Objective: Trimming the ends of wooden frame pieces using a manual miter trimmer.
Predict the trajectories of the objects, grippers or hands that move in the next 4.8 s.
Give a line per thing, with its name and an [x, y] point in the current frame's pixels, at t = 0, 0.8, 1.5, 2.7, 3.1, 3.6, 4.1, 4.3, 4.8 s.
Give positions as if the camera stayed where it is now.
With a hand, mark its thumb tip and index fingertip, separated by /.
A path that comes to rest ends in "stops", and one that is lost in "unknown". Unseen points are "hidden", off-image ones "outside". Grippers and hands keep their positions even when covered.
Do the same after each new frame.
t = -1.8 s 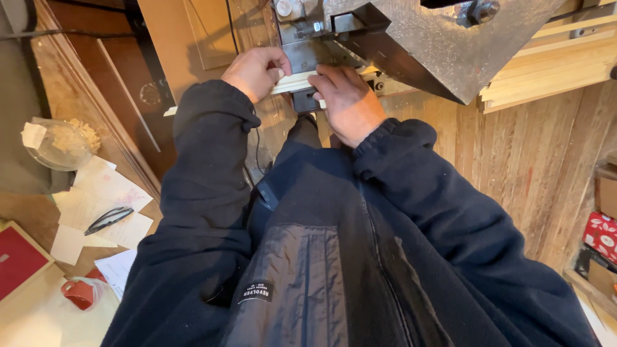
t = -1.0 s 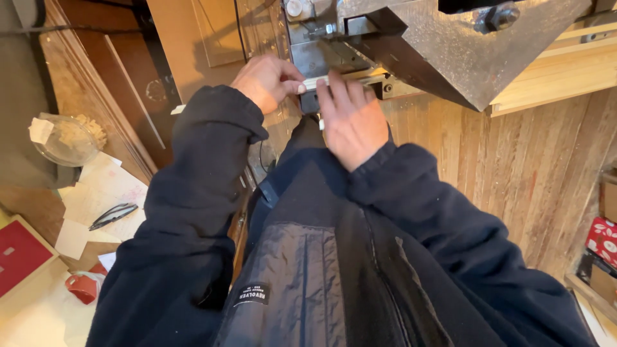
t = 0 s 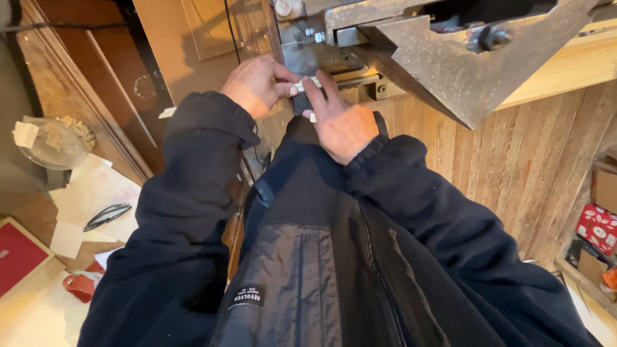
long pale wooden frame strip: [314, 83] [347, 83] [357, 81] [360, 85] [358, 83] [358, 84] [355, 85] [349, 86] [342, 87]
small pale wood block: [312, 118] [531, 91] [528, 64] hidden hidden hidden hidden hidden hidden
left hand: [294, 90]/[295, 78] [307, 94]/[306, 84] [322, 90]/[322, 81] [337, 89]/[333, 80] stops
right hand: [309, 116]/[309, 81] [520, 69]/[503, 72] [505, 53]/[501, 53] [401, 99]/[399, 81] [398, 96]/[400, 78] [376, 96]/[381, 101] [380, 98]/[383, 95] [385, 99]/[388, 94] [391, 110]/[393, 99]

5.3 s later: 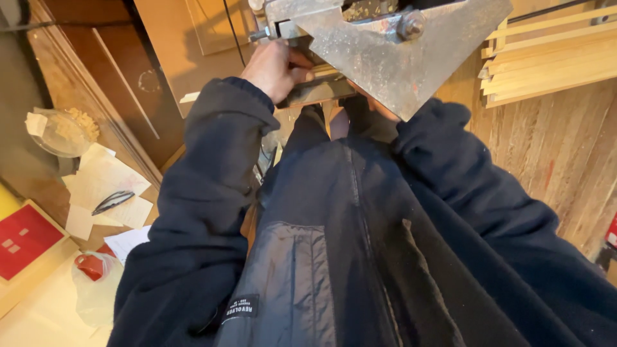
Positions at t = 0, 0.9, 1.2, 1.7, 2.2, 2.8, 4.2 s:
long pale wooden frame strip: [327, 72] [317, 75] [318, 77] [313, 77] [544, 28] [545, 28] [535, 31]
right hand: [379, 94]/[382, 76] [435, 56]/[439, 37] [424, 48]/[430, 33] [408, 41]/[407, 23] [415, 45]/[411, 26] [419, 60]/[414, 44] [405, 67]/[396, 49]

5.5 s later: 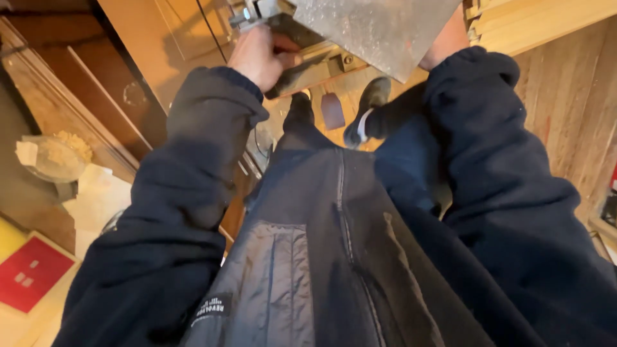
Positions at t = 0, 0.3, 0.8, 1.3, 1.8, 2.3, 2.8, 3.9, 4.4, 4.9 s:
long pale wooden frame strip: [318, 51] [318, 55] [315, 56] [313, 55] [314, 53] [310, 53] outside [316, 52] [315, 53] [312, 60]
left hand: [296, 59]/[293, 48] [295, 59]/[292, 50] [295, 61]/[292, 50] [298, 59]/[294, 49] [302, 57]/[297, 48] [300, 58]/[297, 49] [301, 57]/[296, 36] [300, 57]/[295, 46] [300, 59]/[295, 48] [301, 64]/[296, 54]
right hand: [399, 31]/[400, 18] [400, 30]/[404, 15] [392, 29]/[399, 3] [399, 30]/[402, 9] [396, 30]/[398, 14] [396, 31]/[400, 18] [391, 34]/[403, 15] [398, 35]/[401, 16] stops

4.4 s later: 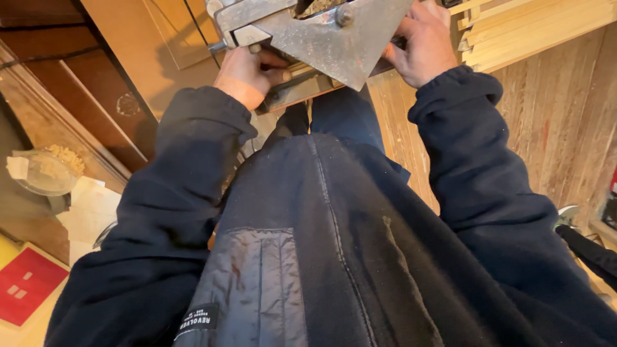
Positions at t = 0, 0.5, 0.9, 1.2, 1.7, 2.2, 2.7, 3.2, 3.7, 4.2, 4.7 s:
long pale wooden frame strip: [301, 68] [298, 75] [374, 45] [371, 44] [369, 45] [307, 70] [307, 70] [307, 74] [302, 78] [300, 84] [301, 83]
left hand: [286, 74]/[282, 63] [287, 79]/[282, 70] [292, 79]/[286, 69] [291, 79]/[288, 70] [290, 77]/[287, 65] [289, 75]/[287, 63] [286, 78]/[283, 67] [285, 83]/[282, 73] stops
right hand: [379, 48]/[384, 34] [377, 53]/[385, 36] [382, 52]/[387, 33] [383, 51]/[388, 31] [381, 49]/[388, 31] [377, 49]/[383, 39] [380, 46]/[383, 30] [384, 42]/[387, 28] [439, 65]/[442, 51] [340, 105]/[331, 94] [341, 87]/[337, 95]

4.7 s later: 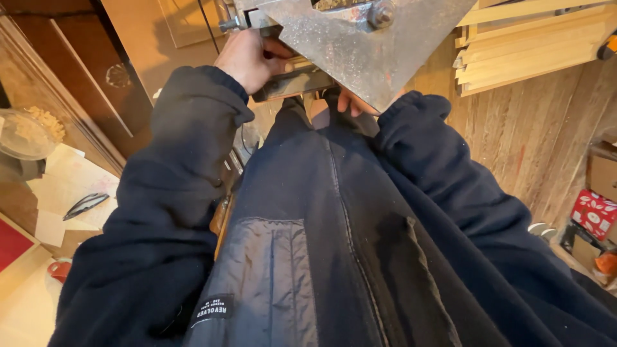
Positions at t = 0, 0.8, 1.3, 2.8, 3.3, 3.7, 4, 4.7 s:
long pale wooden frame strip: [301, 64] [295, 65] [297, 64] [293, 68] [514, 2] outside outside [506, 2]
small pale wood block: hidden hidden hidden hidden [451, 34] [447, 27] [463, 29] hidden
right hand: [342, 72]/[336, 81] [358, 69]/[349, 74] [354, 80]/[348, 85] [358, 99]/[350, 95] [449, 27]/[448, 12] [459, 33]/[448, 21] [466, 36]/[454, 7] [338, 90]/[328, 76]

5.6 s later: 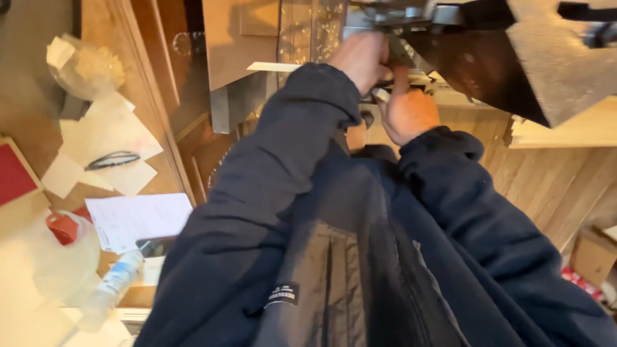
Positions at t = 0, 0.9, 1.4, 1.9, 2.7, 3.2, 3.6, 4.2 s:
long pale wooden frame strip: [416, 78] [365, 67] [380, 65] [388, 71] [373, 73] [364, 72] stops
left hand: [388, 71]/[380, 55] [261, 57]/[254, 42] [257, 55]/[251, 41] [373, 62]/[381, 54] [360, 72]/[357, 68] [344, 74]/[319, 77] [344, 77]/[320, 78] [347, 72]/[321, 78]
right hand: [380, 104]/[404, 67] [376, 90]/[392, 63] [376, 87]/[394, 60] [376, 90]/[398, 59] [385, 90]/[404, 60] [391, 84]/[405, 54] [393, 79]/[403, 51] [367, 92]/[389, 60]

